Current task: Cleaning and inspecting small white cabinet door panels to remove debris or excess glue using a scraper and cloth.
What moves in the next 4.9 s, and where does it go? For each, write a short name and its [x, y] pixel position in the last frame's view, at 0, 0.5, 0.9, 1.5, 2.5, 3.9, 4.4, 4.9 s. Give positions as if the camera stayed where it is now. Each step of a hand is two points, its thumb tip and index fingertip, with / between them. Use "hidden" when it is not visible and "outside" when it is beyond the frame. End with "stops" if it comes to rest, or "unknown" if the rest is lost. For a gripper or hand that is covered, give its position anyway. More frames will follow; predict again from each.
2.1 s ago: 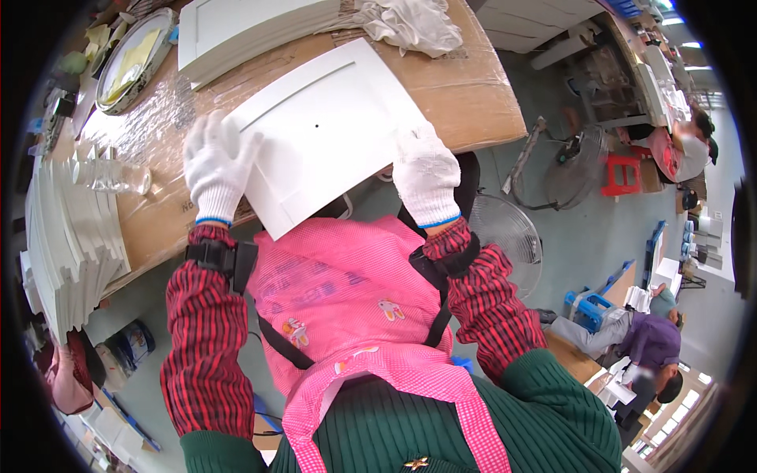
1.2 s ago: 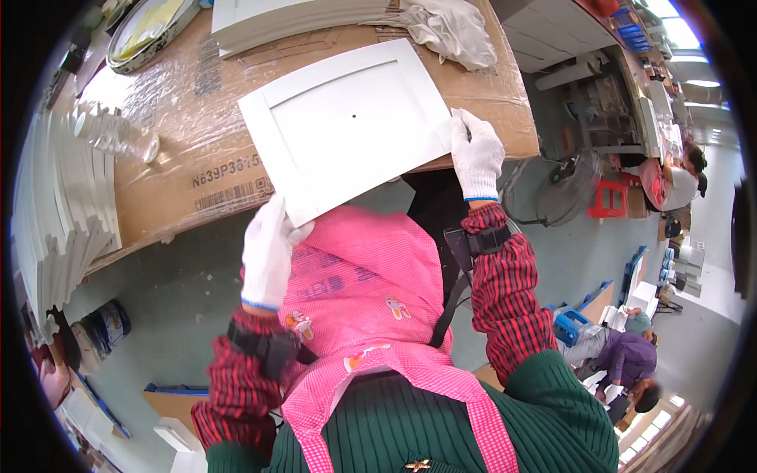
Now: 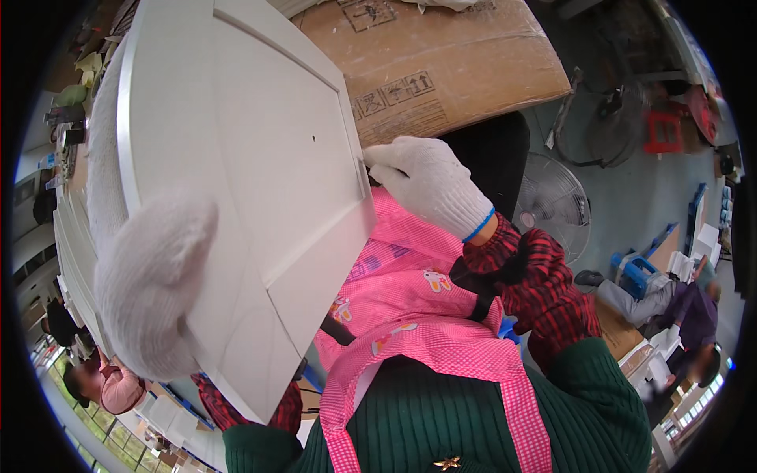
white cabinet door panel: [290, 154] [284, 156] [283, 159] [282, 158] [277, 158] [281, 161] [277, 160] [261, 166]
small scraper blade with dark handle: [390, 169] [372, 102] [370, 118] [367, 164] [380, 191] [437, 163] [360, 98] [378, 113]
left hand: [162, 218]/[144, 152] [155, 250]/[142, 192] [154, 262]/[141, 206] [154, 270]/[139, 214] [154, 279]/[138, 224] [152, 292]/[134, 236] [151, 298]/[131, 244] [151, 307]/[129, 252]
right hand: [376, 169]/[373, 161] [359, 101]/[352, 95] [359, 117]/[351, 112] [366, 165]/[363, 154] [378, 194]/[377, 185] [421, 127]/[398, 123] [359, 103]/[356, 95] [414, 168]/[410, 166]

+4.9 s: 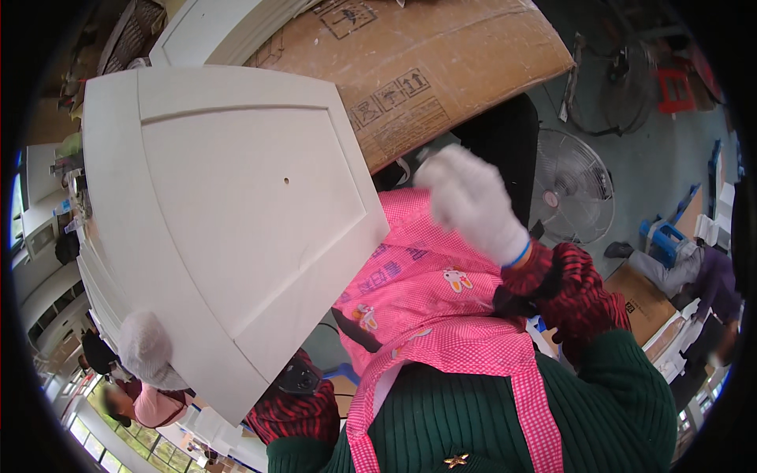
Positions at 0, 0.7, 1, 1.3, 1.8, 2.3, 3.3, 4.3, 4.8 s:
small scraper blade with dark handle: [376, 121] [405, 142] [413, 172] [420, 199] [364, 152] [378, 169] [399, 201] [369, 151] [388, 196]
left hand: [182, 339]/[154, 291] [181, 349]/[152, 302] [179, 340]/[152, 292] [167, 345]/[143, 296] [156, 352]/[135, 303] [171, 345]/[146, 303] [179, 336]/[156, 296] [176, 334]/[157, 297] [181, 334]/[162, 299]
right hand: [421, 175]/[418, 171] [412, 147]/[419, 178] [367, 145]/[357, 124] [422, 211]/[422, 214] [365, 159]/[376, 156] [371, 173]/[381, 172] [392, 198]/[400, 200] [366, 162]/[376, 161] [395, 200]/[402, 212]

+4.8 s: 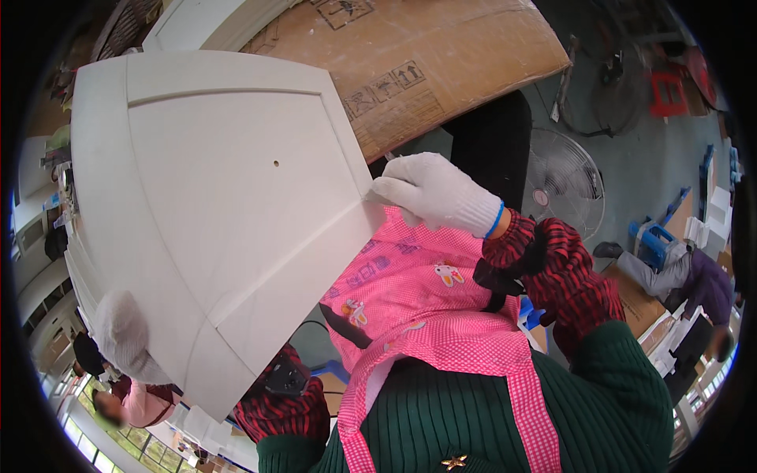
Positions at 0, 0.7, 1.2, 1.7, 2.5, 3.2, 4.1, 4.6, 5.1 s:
white cabinet door panel: [259, 175] [265, 179] [257, 175] [249, 165] [246, 180] [274, 175] [278, 161] [290, 156] [296, 153]
small scraper blade with dark handle: [376, 190] [379, 105] [381, 205] [386, 196] [434, 232] [364, 28] [445, 200] [359, 179] [341, 208]
left hand: [166, 335]/[147, 299] [165, 330]/[148, 295] [163, 324]/[147, 293] [122, 299]/[114, 265] [161, 239]/[170, 224] [214, 203]/[198, 189] [253, 248]/[256, 228] [279, 266]/[339, 235] [291, 244]/[306, 217]
right hand: [384, 194]/[391, 207] [354, 113]/[351, 97] [376, 212]/[360, 181] [380, 201]/[366, 183] [421, 241]/[424, 233] [330, 15]/[325, 23] [442, 196]/[438, 196] [365, 181]/[353, 169] [361, 227]/[336, 215]

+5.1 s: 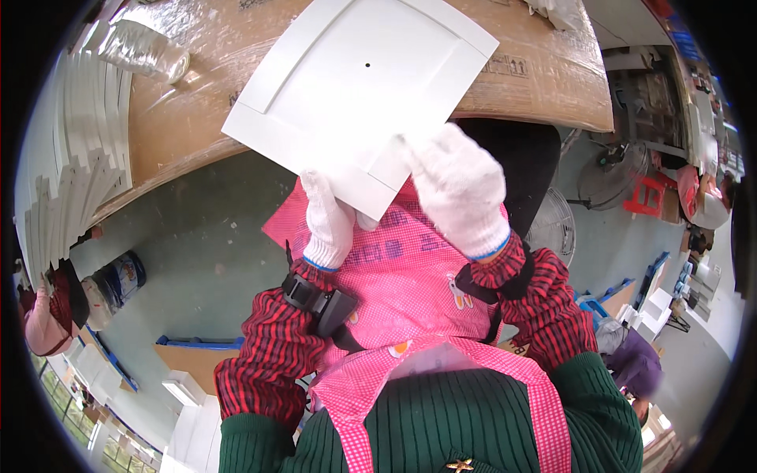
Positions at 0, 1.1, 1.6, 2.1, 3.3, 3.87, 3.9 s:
white cabinet door panel: [365, 72] [345, 77] [355, 80] [361, 84] [362, 86] [366, 80] [368, 80]
small scraper blade with dark handle: [406, 144] [359, 189] [537, 171] [497, 114] [445, 159] [477, 121] [478, 120]
left hand: [307, 167]/[326, 149] [247, 127]/[269, 120] [424, 207]/[432, 197] [302, 172]/[377, 157] [351, 171]/[399, 189] [356, 160]/[411, 192] [357, 161]/[411, 193]
right hand: [415, 175]/[397, 149] [379, 212]/[364, 191] [544, 153]/[535, 140] [496, 121]/[500, 113] [440, 186]/[441, 160] [468, 148]/[461, 123] [473, 143]/[467, 120]

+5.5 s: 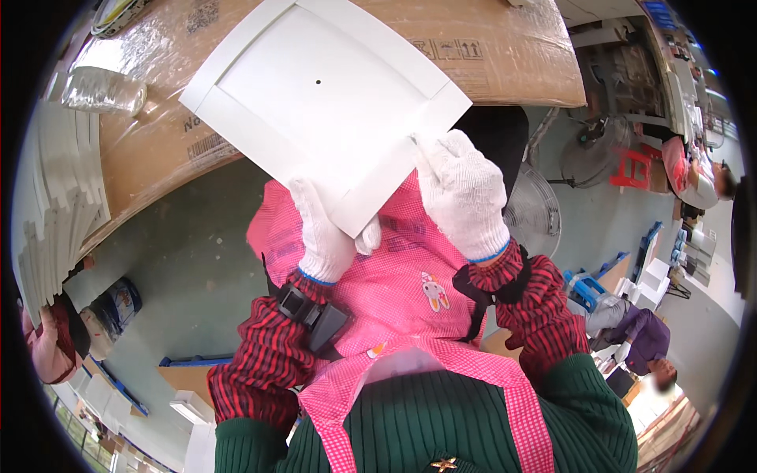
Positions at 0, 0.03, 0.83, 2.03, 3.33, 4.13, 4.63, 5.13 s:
small scraper blade with dark handle: [418, 145] [416, 153] [390, 190] [403, 188] [408, 181] [391, 182] [387, 191] [392, 191]
right hand: [406, 194]/[399, 181] [409, 191]/[402, 178] [396, 205]/[387, 180] [405, 202]/[396, 183] [415, 193]/[407, 166] [395, 201]/[386, 176] [399, 211]/[390, 180] [399, 208]/[388, 185]

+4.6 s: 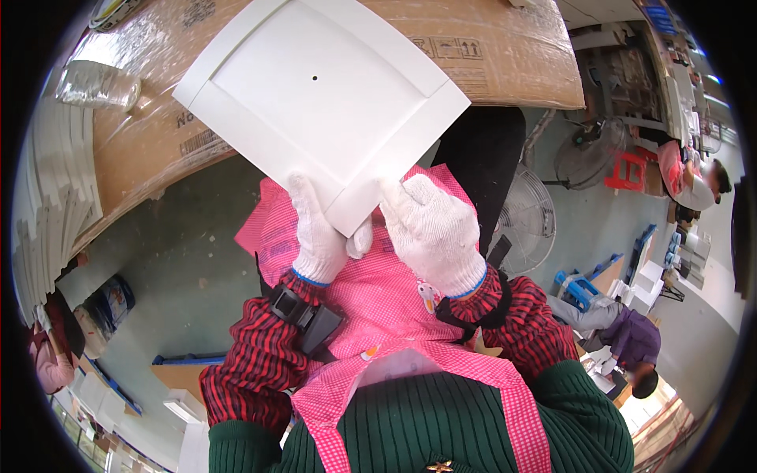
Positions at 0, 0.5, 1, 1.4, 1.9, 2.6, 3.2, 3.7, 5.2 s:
white cabinet door panel: [315, 84] [313, 85] [312, 84] [309, 87] [305, 89] [293, 93] [361, 63] [334, 79] [344, 76]
small scraper blade with dark handle: [382, 189] [387, 189] [426, 152] [455, 125] [487, 97] [485, 76] [491, 84] hidden hidden
left hand: [285, 172]/[368, 184] [284, 172]/[368, 180] [285, 176]/[356, 179] [282, 175]/[363, 187] [275, 178]/[352, 187] [245, 150]/[263, 141] [363, 113]/[372, 118] [346, 20]/outside [354, 15]/outside
right hand: [394, 210]/[385, 179] [394, 207]/[383, 184] [434, 157]/[432, 142] [422, 159]/[419, 147] [470, 105]/[471, 106] [481, 82]/[482, 73] [493, 82]/[489, 63] [489, 152]/[469, 137] [443, 146]/[440, 129]

